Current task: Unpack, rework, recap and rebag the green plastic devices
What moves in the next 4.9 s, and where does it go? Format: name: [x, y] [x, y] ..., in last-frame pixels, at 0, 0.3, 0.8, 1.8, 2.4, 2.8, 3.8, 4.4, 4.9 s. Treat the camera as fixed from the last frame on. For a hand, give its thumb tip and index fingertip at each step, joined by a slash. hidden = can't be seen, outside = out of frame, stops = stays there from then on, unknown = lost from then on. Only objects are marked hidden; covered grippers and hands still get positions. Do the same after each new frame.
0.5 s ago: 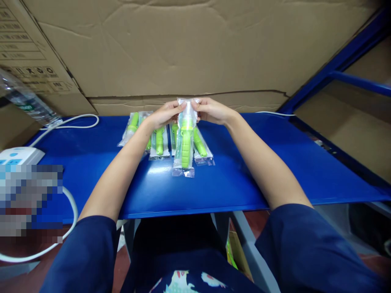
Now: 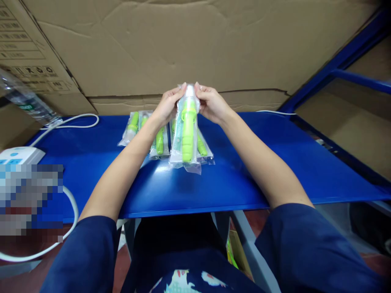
green plastic device: [133, 123] [133, 123] [133, 123] [133, 123] [133, 123] [133, 123] [127, 123] [165, 104] [190, 105]
green plastic device: [189, 126] [190, 125] [195, 124] [212, 134] [210, 137] stops
clear plastic bag: [130, 130] [130, 130] [130, 130] [130, 130] [130, 130] [130, 130] [127, 129] [165, 105] [191, 105]
clear plastic bag: [186, 130] [188, 128] [196, 126] [213, 135] [210, 137] stops
left hand: [186, 82]/[185, 99] [188, 78]/[185, 97] [189, 78]/[190, 96] [181, 88]/[183, 100] [174, 107]/[176, 109] [140, 113]/[139, 111] [139, 120]/[134, 107] [156, 106]/[156, 103] [164, 109]/[163, 107]

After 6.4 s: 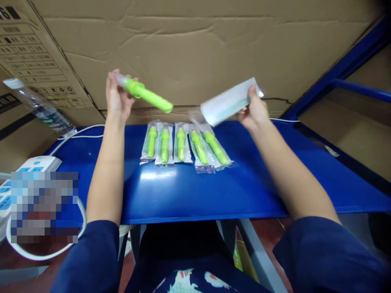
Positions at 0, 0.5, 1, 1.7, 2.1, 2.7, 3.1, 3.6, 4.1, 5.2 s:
green plastic device: [145, 94] [138, 123] [132, 143] [139, 139] stops
green plastic device: [152, 141] [152, 141] [149, 146] [163, 132] [182, 135] [187, 134] [176, 120] [145, 140] [146, 148] [147, 149]
clear plastic bag: [230, 103] [251, 143] stops
clear plastic bag: [150, 142] [150, 142] [148, 147] [163, 132] [182, 135] [187, 135] [209, 134] [244, 140] stops
right hand: [249, 88]/[243, 98] [237, 118]/[242, 118] [142, 138]/[148, 133] [158, 131]/[165, 128] [182, 139]/[181, 126] [191, 143]/[188, 130] [214, 143]/[214, 131] [231, 129]/[245, 118] [171, 137]/[167, 137] [162, 132]/[168, 134]

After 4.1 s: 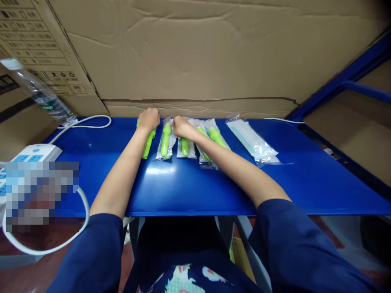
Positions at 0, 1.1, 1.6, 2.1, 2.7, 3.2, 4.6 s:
green plastic device: [148, 142] [149, 142] [149, 142] [149, 142] [139, 142] hidden [136, 140]
green plastic device: [166, 138] [168, 143] [192, 100] [158, 140] [153, 143] stops
green plastic device: [185, 144] [185, 144] [185, 144] [185, 144] [185, 144] [185, 144] [200, 140]
clear plastic bag: [166, 140] [166, 145] [169, 146] [172, 151] [167, 146] hidden [249, 135]
clear plastic bag: [186, 146] [186, 146] [186, 146] [186, 146] [186, 146] [186, 146] [198, 142]
left hand: [160, 117]/[160, 115] [154, 122]/[159, 122] [160, 120]/[159, 123] [150, 116]/[151, 112] [158, 130]/[153, 122] [164, 121]/[164, 116] [186, 119]/[182, 119]
right hand: [174, 131]/[170, 131] [165, 126]/[172, 128] [200, 79]/[205, 78] [150, 124]/[158, 124] [160, 139]/[164, 134] unknown

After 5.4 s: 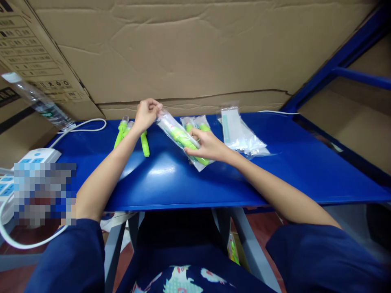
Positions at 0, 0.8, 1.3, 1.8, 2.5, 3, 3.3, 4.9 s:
green plastic device: [179, 135] [180, 136] [139, 115] [163, 134] [151, 130] stops
green plastic device: [191, 130] [191, 130] [191, 130] [191, 130] [193, 140] [191, 145] stops
green plastic device: [205, 129] [205, 129] [205, 129] [205, 129] [205, 129] [205, 129] [213, 135] [203, 128]
clear plastic bag: [181, 138] [182, 138] [238, 144] [234, 131] [240, 131] stops
clear plastic bag: [189, 128] [189, 128] [189, 128] [189, 128] [195, 145] [193, 148] stops
clear plastic bag: [204, 127] [204, 127] [204, 127] [204, 127] [204, 127] [204, 127] [213, 136] [208, 139]
left hand: [162, 106]/[161, 108] [165, 121]/[162, 123] [122, 80]/[134, 91] [168, 117]/[167, 113] [189, 124]/[188, 122] [179, 115]/[179, 116] [193, 117]/[192, 115] unknown
right hand: [185, 149]/[190, 142] [188, 150]/[189, 143] [230, 149]/[228, 143] [221, 121]/[233, 116] [189, 145]/[192, 133] [189, 147]/[190, 138] [202, 131]/[209, 126] [202, 135]/[201, 125]

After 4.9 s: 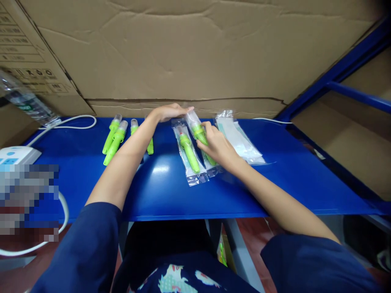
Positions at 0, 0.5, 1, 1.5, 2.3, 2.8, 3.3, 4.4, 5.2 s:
green plastic device: [189, 151] [189, 151] [187, 150] [189, 148] [190, 147] [173, 110] [157, 111] [157, 127] [159, 129]
green plastic device: [201, 138] [152, 109] hidden hidden [169, 121] stops
clear plastic bag: [190, 153] [190, 153] [189, 153] [191, 152] [193, 154] [203, 160] [214, 149] [204, 151] [245, 136]
clear plastic bag: [205, 148] [205, 147] [206, 137] [206, 137] [206, 137] [206, 137] [206, 137] [211, 170] [246, 140]
clear plastic cap: hidden hidden hidden hidden hidden [157, 90] [143, 96] [152, 105] [156, 109]
right hand: [199, 140]/[198, 129] [202, 144]/[203, 133] [179, 145]/[190, 143] [185, 147]/[189, 141] [186, 150]/[190, 142] [190, 153]/[196, 145] [218, 136]/[220, 123] [200, 147]/[202, 126] [232, 126]/[242, 120]

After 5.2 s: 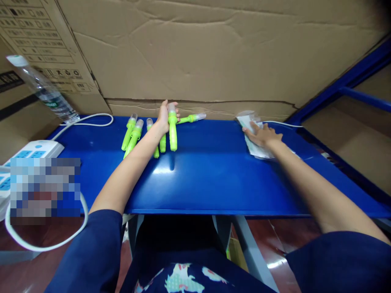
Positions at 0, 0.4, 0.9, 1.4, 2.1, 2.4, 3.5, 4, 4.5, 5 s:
green plastic device: [162, 142] [162, 142] [162, 142] [162, 142] [162, 142] [162, 142] [162, 142] [172, 134] [176, 137] [176, 137]
green plastic device: [173, 129] [197, 122] [194, 128] [200, 121] [220, 103] [224, 103] [227, 113] [220, 133] [220, 138] [220, 138]
green plastic device: [188, 119] [188, 119] [188, 119] [188, 119] [188, 119] [188, 119] [188, 119] [195, 113] [212, 92] [230, 102]
clear plastic bag: [258, 137] [282, 138] stops
clear plastic bag: [258, 142] [282, 140] stops
clear plastic cap: [172, 108] [180, 109] [182, 116] [185, 125] [187, 122] [190, 122] [183, 124] stops
left hand: [168, 100]/[178, 99] [176, 94]/[178, 97] [191, 118]/[186, 122] [189, 109]/[177, 131] [185, 118]/[183, 121] [186, 130]/[186, 120] unknown
right hand: [245, 127]/[254, 122] [210, 113]/[202, 131] [200, 130]/[205, 138] [209, 111]/[206, 110] [225, 92]/[227, 96] [228, 90]/[232, 95] [223, 104]/[226, 101] [218, 141]/[217, 137] [195, 107]/[198, 92] [246, 73]/[230, 101]

